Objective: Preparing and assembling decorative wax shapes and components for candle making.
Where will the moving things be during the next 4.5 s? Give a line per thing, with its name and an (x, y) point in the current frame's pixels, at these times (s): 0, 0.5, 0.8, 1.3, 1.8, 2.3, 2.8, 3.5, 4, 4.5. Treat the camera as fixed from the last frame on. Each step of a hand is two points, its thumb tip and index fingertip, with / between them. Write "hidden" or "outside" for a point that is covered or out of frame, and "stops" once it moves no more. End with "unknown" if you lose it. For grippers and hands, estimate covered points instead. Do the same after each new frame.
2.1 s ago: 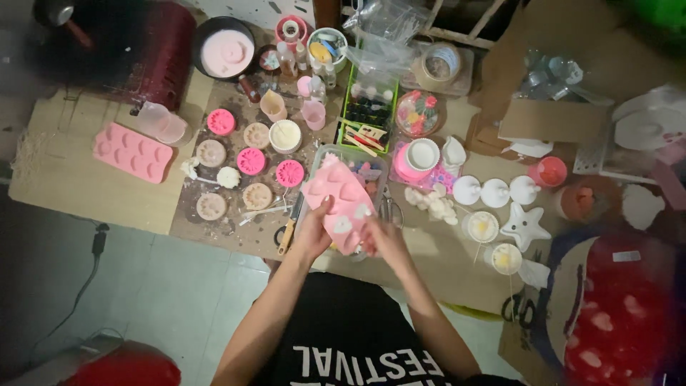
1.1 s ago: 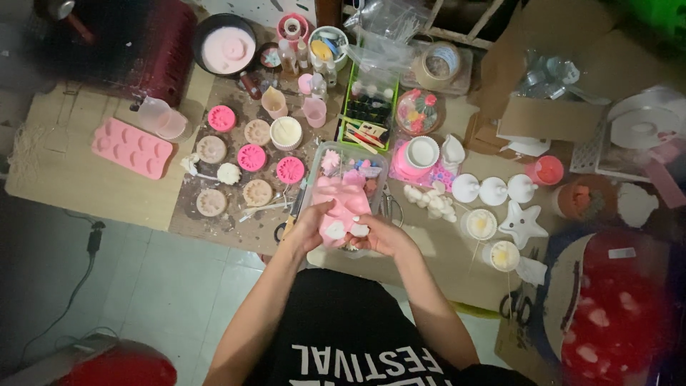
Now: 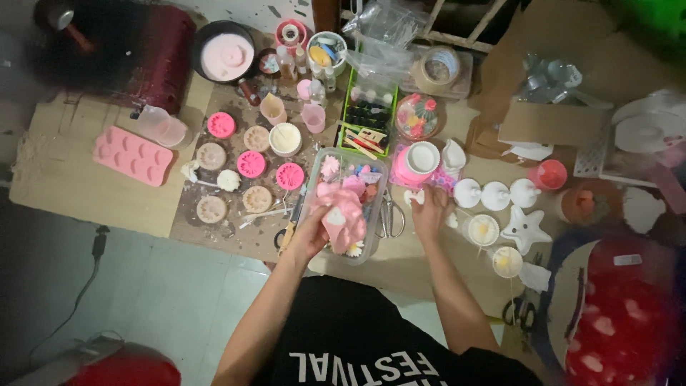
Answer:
pink silicone heart mold: (341, 217) (338, 193) (335, 191) (322, 193) (325, 202) (343, 206) (356, 204) (339, 189) (135, 207) (38, 195)
white wax heart: (334, 217) (343, 218) (346, 228) (405, 206) (417, 198) stops
left hand: (328, 205)/(336, 199) (340, 214)/(343, 216) (337, 216)/(340, 219) (318, 200)/(325, 194) (330, 212)/(325, 192) (342, 221)/(336, 189) (351, 211)/(356, 201) (280, 212)/(282, 209) (152, 209)/(156, 194) (95, 192)/(73, 190)
right hand: (412, 201)/(424, 185) (346, 212)/(341, 234) (342, 211)/(337, 221) (395, 213)/(398, 213) (440, 199)/(447, 190) (384, 204)/(384, 192) (376, 206)/(381, 201) (341, 185)/(346, 172) (259, 221)/(259, 207) (331, 301)/(334, 300)

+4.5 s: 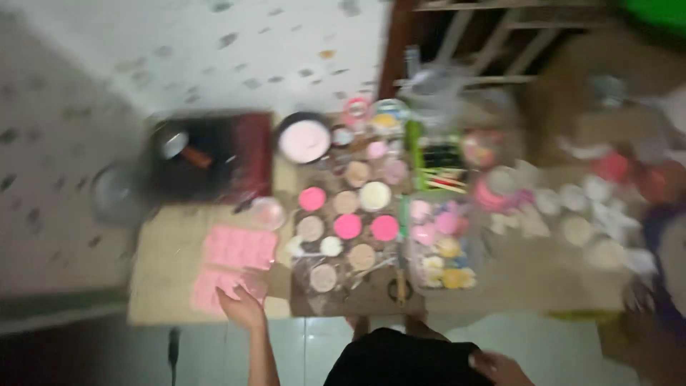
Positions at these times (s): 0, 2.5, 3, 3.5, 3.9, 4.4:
pink silicone heart mold: (227, 292) (250, 285) stops
roll of plastic wrap: hidden hidden (612, 345) (599, 333) (604, 331) (643, 327)

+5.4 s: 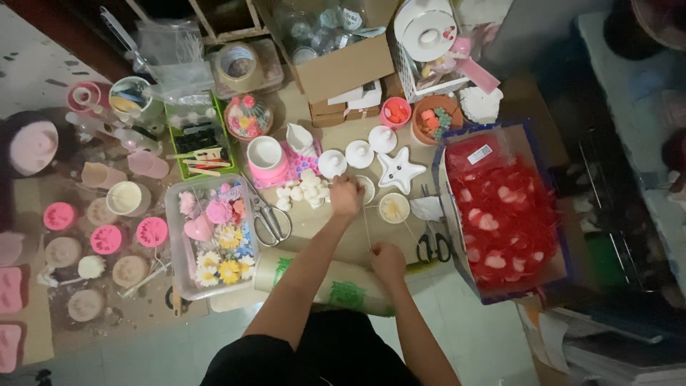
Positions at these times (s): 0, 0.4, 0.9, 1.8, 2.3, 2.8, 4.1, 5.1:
roll of plastic wrap: (325, 284) (325, 284) (325, 284) (325, 284) (325, 284) (325, 284) (347, 285) (351, 282)
thin wooden stick: (411, 231) (411, 231) (411, 231) (411, 231) (411, 231) (360, 215) hidden hidden
left hand: (363, 188)/(356, 186) (362, 187)/(356, 186) (370, 248)/(362, 237) (397, 208)/(398, 204) (397, 204)/(398, 200) (359, 227)/(370, 232) (286, 288)/(289, 281) (292, 281)/(292, 276)
right hand: (370, 252)/(372, 251) (372, 267)/(377, 269) (374, 281)/(380, 283) (415, 238)/(420, 234) (421, 252)/(424, 252) (364, 249)/(362, 240) (411, 248)/(408, 250) (411, 251)/(406, 253)

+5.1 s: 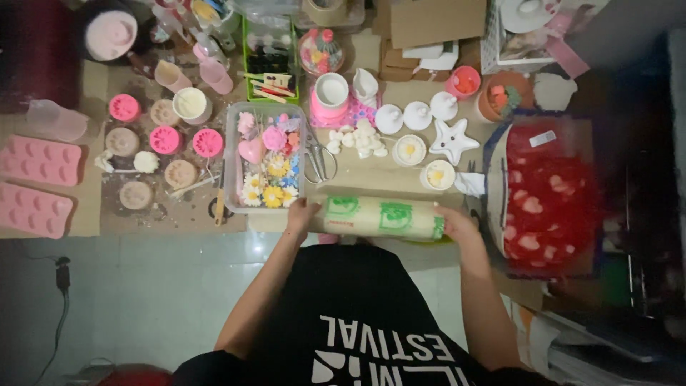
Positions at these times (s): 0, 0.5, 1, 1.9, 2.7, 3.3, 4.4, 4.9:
roll of plastic wrap: (377, 217) (373, 213) (372, 212) (373, 199) (356, 186) (362, 196) (393, 203) (393, 203)
white wax figurine: (366, 136) (366, 136) (366, 136) (366, 136) (361, 118) (418, 135) (441, 170) (428, 173)
left hand: (319, 205)/(318, 201) (310, 198)/(306, 198) (307, 191)/(305, 192) (393, 194)/(385, 172) (425, 201)/(425, 195) (428, 194)/(430, 191) (430, 170)/(436, 166) (430, 163)/(437, 161)
right hand: (437, 205)/(431, 206) (426, 203)/(423, 201) (426, 202)/(426, 200) (439, 186)/(437, 182) (354, 119)/(372, 122) (418, 129)/(417, 128) (447, 170)/(443, 166) (438, 172)/(429, 168)

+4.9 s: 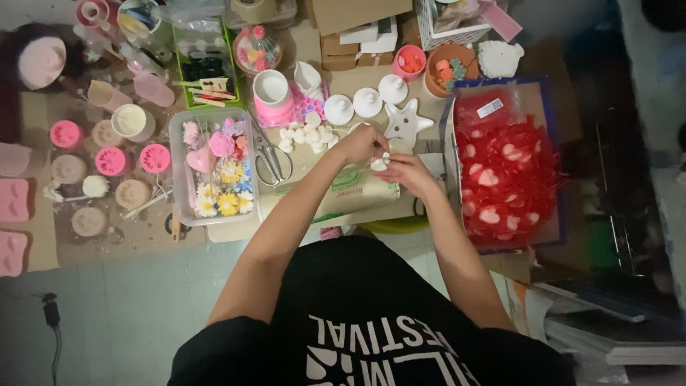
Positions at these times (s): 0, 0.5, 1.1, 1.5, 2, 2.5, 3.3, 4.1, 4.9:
black-handled scissors: (427, 188) (427, 188) (427, 188) (427, 188) (427, 188) (427, 188) (425, 191) (422, 213) (397, 206)
left hand: (379, 153)/(386, 150) (379, 151)/(387, 148) (373, 163)/(373, 162) (372, 160)/(372, 162) (377, 169)/(380, 161) (375, 169)/(378, 168) (378, 164)/(384, 161) (375, 166)/(384, 154) (374, 164)/(383, 151)
right hand: (388, 161)/(380, 159) (386, 171)/(377, 161) (377, 176)/(389, 156) (375, 175)/(376, 159) (376, 176)/(377, 167) (410, 174)/(413, 170) (426, 203)/(421, 202) (424, 239)/(441, 214) (404, 230)/(411, 203)

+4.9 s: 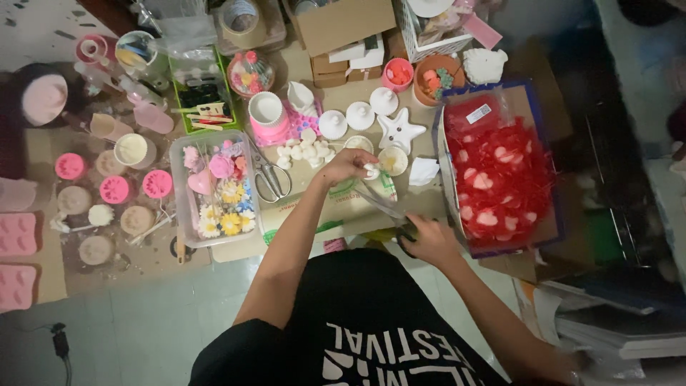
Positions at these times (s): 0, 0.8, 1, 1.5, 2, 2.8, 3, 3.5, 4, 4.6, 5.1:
black-handled scissors: (394, 217) (424, 193) (417, 183) (410, 201) stops
white wax figurine: (371, 172) (378, 131) (392, 124) (386, 129) (395, 149) (397, 195) (397, 215) (395, 238) (390, 210) (395, 196) (397, 204)
left hand: (369, 177)/(377, 163) (369, 131)/(374, 125) (382, 129)/(385, 118) (378, 134)/(376, 117) (382, 149)/(388, 136) (388, 201)/(390, 200) (388, 216)/(397, 215) (380, 230)/(401, 239) (385, 218)/(390, 211) (392, 210)/(391, 204) (393, 217)/(383, 154)
right hand: (403, 240)/(408, 213) (414, 208)/(429, 202) (410, 192)/(419, 190) (401, 152)/(399, 153) (409, 162)/(410, 166) (396, 200)/(402, 189) (390, 211)/(397, 192) (401, 225)/(400, 213) (404, 227)/(414, 213) (411, 185)/(411, 182) (401, 196)/(391, 176)

